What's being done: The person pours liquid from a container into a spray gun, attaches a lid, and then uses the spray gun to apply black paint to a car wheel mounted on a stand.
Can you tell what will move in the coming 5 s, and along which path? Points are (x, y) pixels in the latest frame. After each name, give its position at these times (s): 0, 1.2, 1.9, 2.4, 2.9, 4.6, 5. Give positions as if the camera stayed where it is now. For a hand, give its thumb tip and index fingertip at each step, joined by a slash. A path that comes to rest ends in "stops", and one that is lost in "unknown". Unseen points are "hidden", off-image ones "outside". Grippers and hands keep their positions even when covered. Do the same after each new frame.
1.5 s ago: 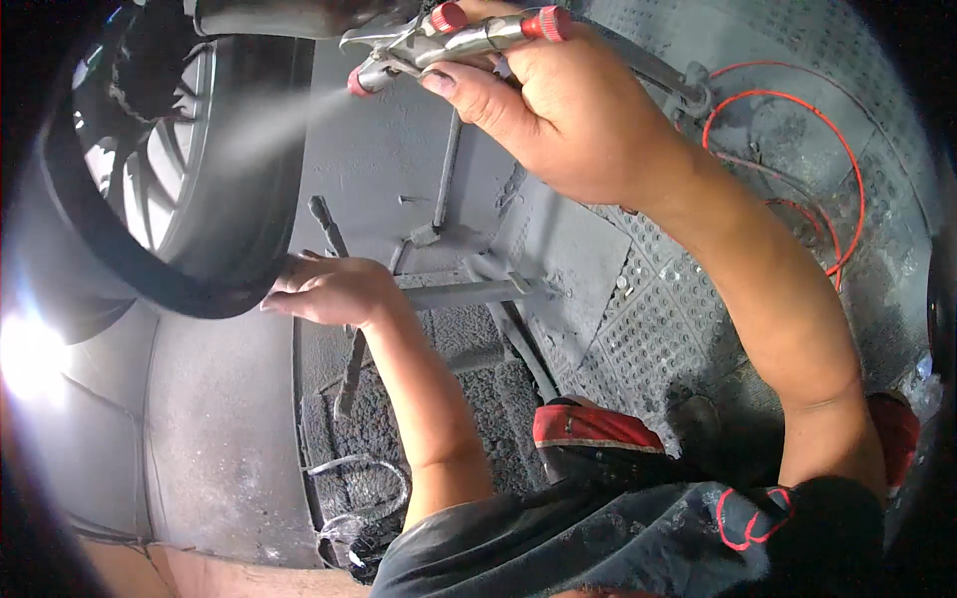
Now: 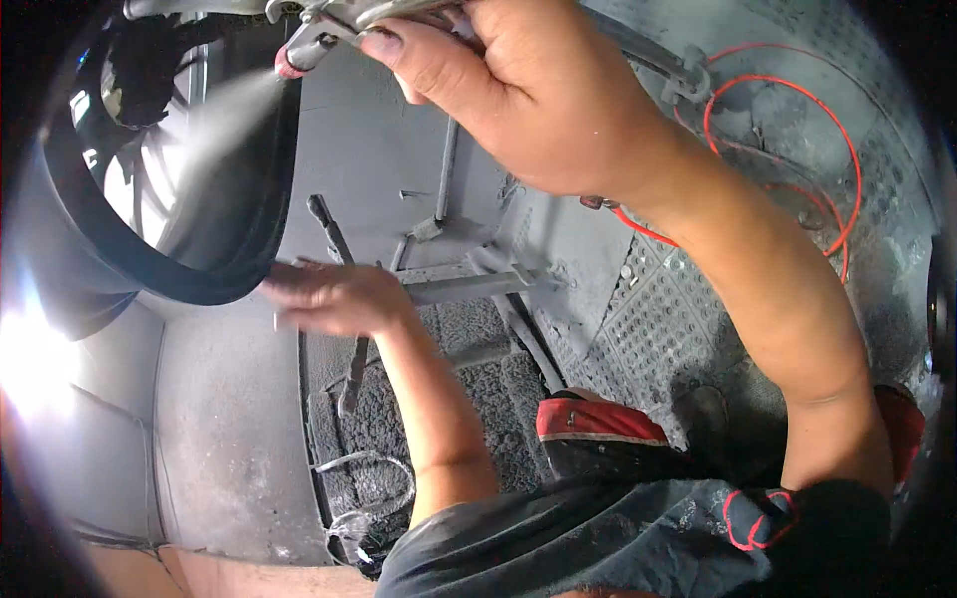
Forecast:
metal spray gun with red knobs: (351, 18) (428, 71) (409, 104) (403, 128) (414, 111) (386, 70) (381, 74)
black alloy car wheel: (149, 135) (139, 140) (146, 151) (153, 170) (159, 164) (153, 157) (165, 178)
left hand: (272, 330)/(252, 279) (287, 381)/(245, 300) (281, 309)/(261, 261) (292, 331)/(267, 278) (289, 385)/(242, 315) (278, 338)/(256, 278) (303, 487)/(212, 377)
right hand: (374, 53)/(400, 63) (443, 110)/(451, 102) (434, 138)/(436, 113) (425, 165)/(408, 122) (423, 152)/(421, 118) (402, 113)/(409, 109) (392, 119)/(400, 104)

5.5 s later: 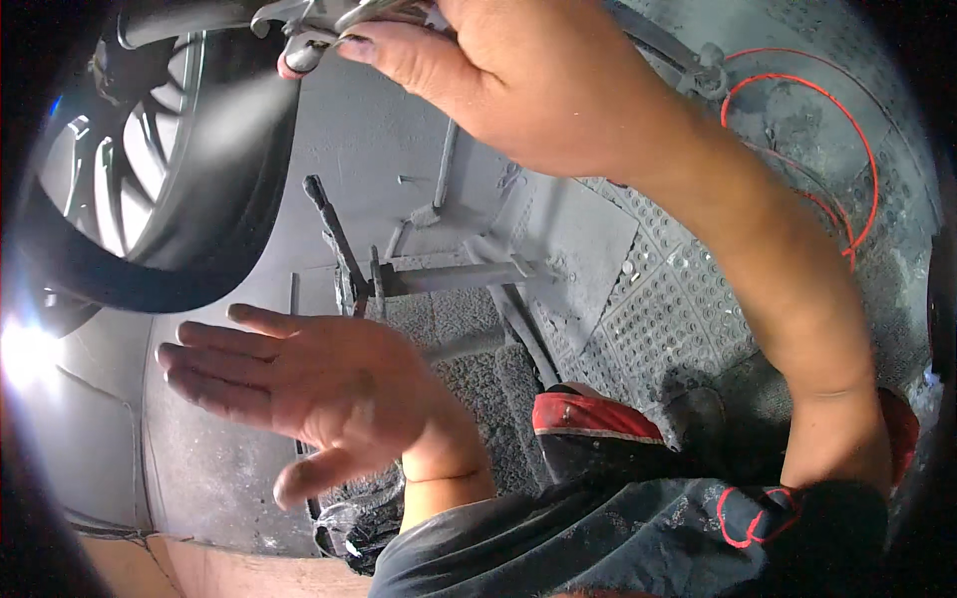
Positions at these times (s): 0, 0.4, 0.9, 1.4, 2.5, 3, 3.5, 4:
metal spray gun with red knobs: (341, 19) (355, 10) (355, 31) (361, 19) (316, 14) (325, 12) (321, 20) (348, 41)
black alloy car wheel: (142, 149) (144, 120) (145, 123) (143, 120) (130, 128) (137, 129) (141, 128) (148, 137)
left hand: (272, 487)/(182, 349) (270, 472)/(184, 341) (247, 424)/(189, 291) (240, 356)/(214, 266) (244, 337)/(226, 255) (242, 309)/(232, 245) (254, 340)/(233, 276) (259, 425)/(201, 328)
right hand: (357, 46)/(388, 33) (369, 38)/(390, 34) (371, 65)/(360, 50) (360, 82)/(355, 50) (352, 43)/(372, 31) (348, 52)/(389, 52) (339, 51)/(364, 31) (339, 81)/(369, 75)

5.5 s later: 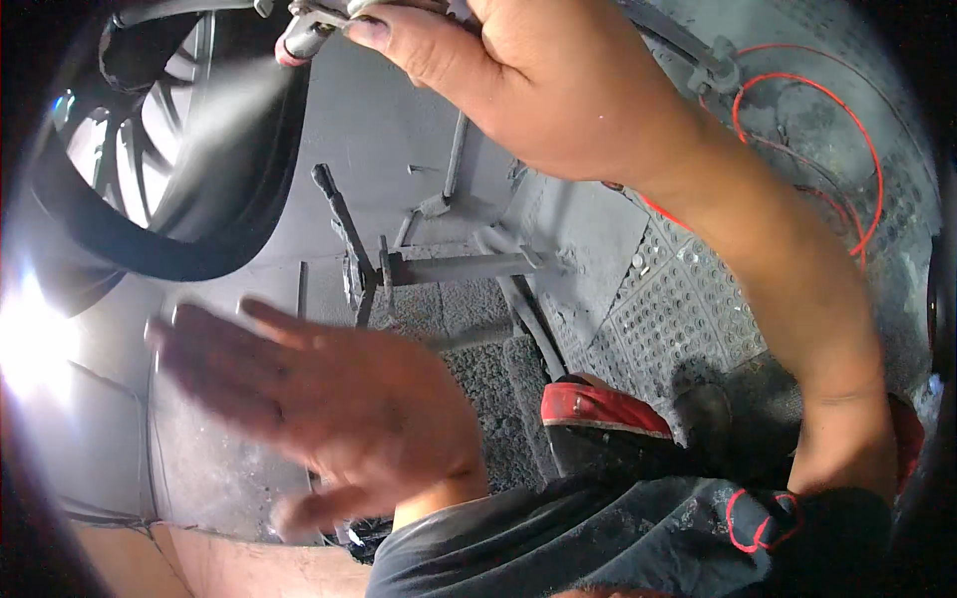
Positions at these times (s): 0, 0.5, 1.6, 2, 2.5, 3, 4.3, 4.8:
metal spray gun with red knobs: (332, 15) (395, 60) (414, 51) (404, 54) (422, 11) outside hidden hidden
black alloy car wheel: (149, 127) (153, 135) (149, 116) (155, 120) (159, 111) (163, 126) (79, 146) (47, 221)
left hand: (271, 521)/(171, 351) (258, 324)/(249, 240) (272, 273)/(272, 217) (292, 514)/(193, 353) (263, 381)/(218, 283) (297, 289)/(241, 280) (279, 245)/(236, 244) (351, 266)/(260, 272)
right hand: (352, 33)/(368, 20) (404, 95)/(397, 84) (419, 84)/(426, 60) (413, 99)/(410, 85) (415, 74)/(412, 56) (467, 54)/(456, 49) unknown

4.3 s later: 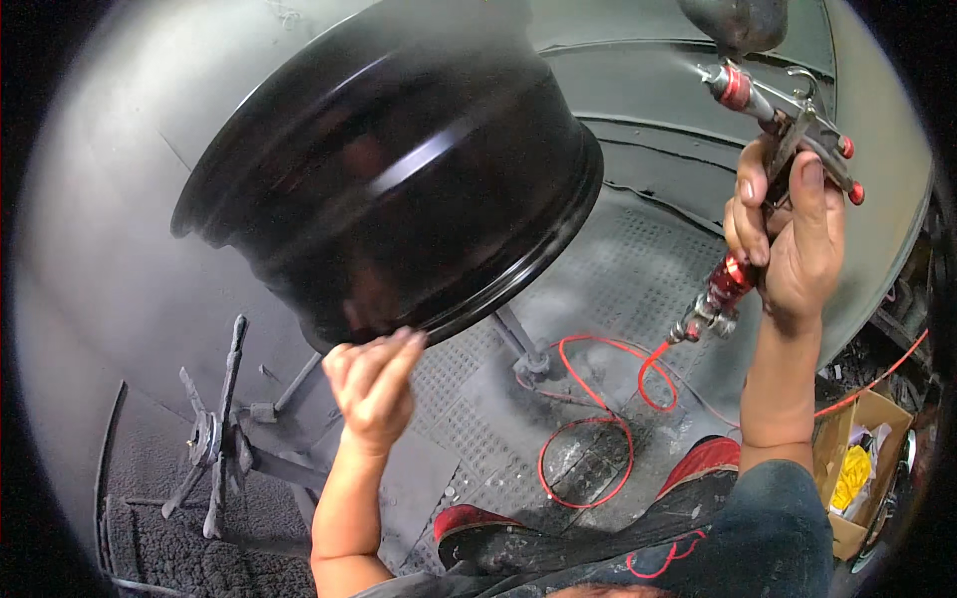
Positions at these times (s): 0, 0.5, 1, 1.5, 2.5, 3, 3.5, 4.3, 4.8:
metal spray gun with red knobs: (785, 120) (765, 56) (754, 39) (746, 28) (675, 14) outside (746, 42) hidden hidden
left hand: (399, 358)/(411, 341) (402, 395)/(377, 364) (438, 371)/(421, 334) (301, 333)/(285, 329) (270, 261)/(308, 253) (309, 368)/(354, 373) outside/(453, 595) unknown
right hand: (824, 155)/(753, 130) (790, 81)/(749, 79) (768, 58)/(735, 62) (760, 44)/(726, 47) (681, 19)/(659, 22) outside (785, 54)/(741, 71) unknown

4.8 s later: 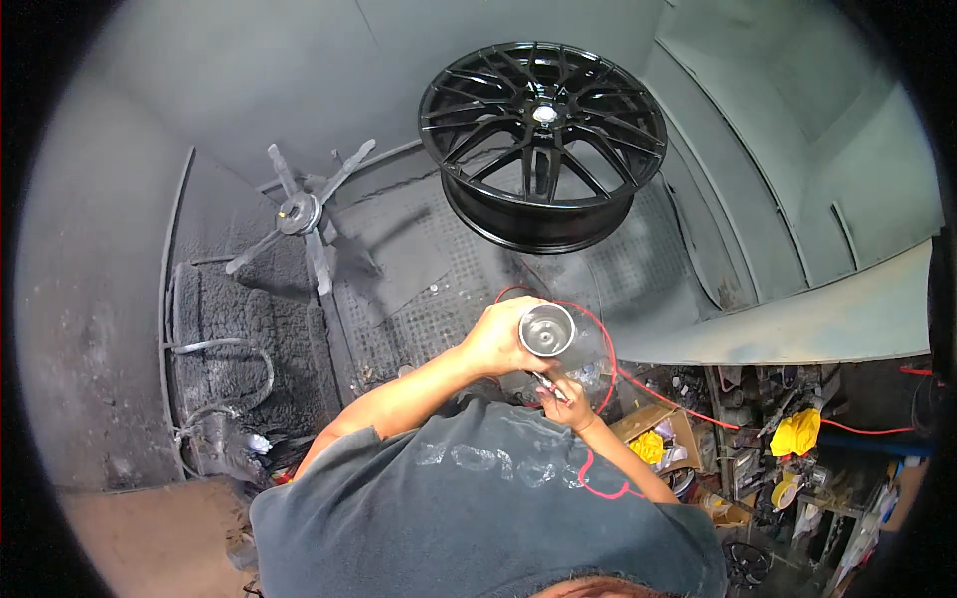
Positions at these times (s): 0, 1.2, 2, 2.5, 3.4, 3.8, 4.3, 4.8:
metal spray gun with red knobs: (546, 366) (521, 350) (552, 343) (570, 344) (596, 226) (638, 179) (697, 125) (725, 127)
left hand: (553, 365)/(553, 314) (528, 344)/(534, 346) (543, 352)/(557, 347) (558, 325)/(560, 315) (461, 227)/(487, 245) (432, 208)/(450, 215) (479, 258)/(487, 255) (500, 266)/(510, 266)
right hand: (536, 390)/(541, 368) (524, 381)/(524, 360) (537, 373)/(539, 362) (563, 380)/(563, 355) (591, 260)/(580, 246) (637, 214)/(622, 199) (691, 146)/(683, 161) (713, 146)/(707, 156)

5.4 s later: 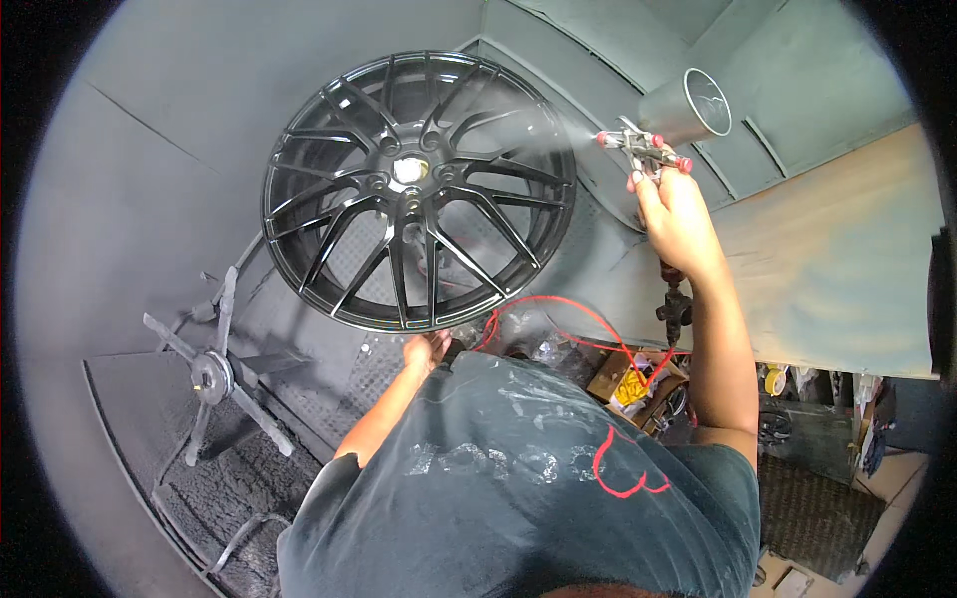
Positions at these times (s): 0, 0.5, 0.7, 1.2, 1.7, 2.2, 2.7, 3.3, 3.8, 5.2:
metal spray gun with red knobs: (646, 147) (681, 132) (652, 141) (583, 178) (669, 145) (584, 191) (660, 154) (580, 176) (647, 150) (570, 196)
left hand: (423, 330)/(435, 325) (394, 326)/(405, 324) (378, 323)/(381, 320) (404, 328)/(412, 324) (376, 320)/(382, 319) (376, 323)/(384, 321) (386, 323)/(396, 324) (389, 322)/(399, 320) (365, 322)/(373, 323) (371, 323)/(378, 320)
right hand: (640, 176)/(641, 188) (672, 158)/(670, 167) (649, 167)/(650, 177) (587, 216)/(589, 225) (660, 168)/(658, 172) (592, 229)/(586, 238) (650, 179)/(650, 181) (583, 209)/(584, 216) (638, 178)/(640, 181) (572, 228)/(567, 241)

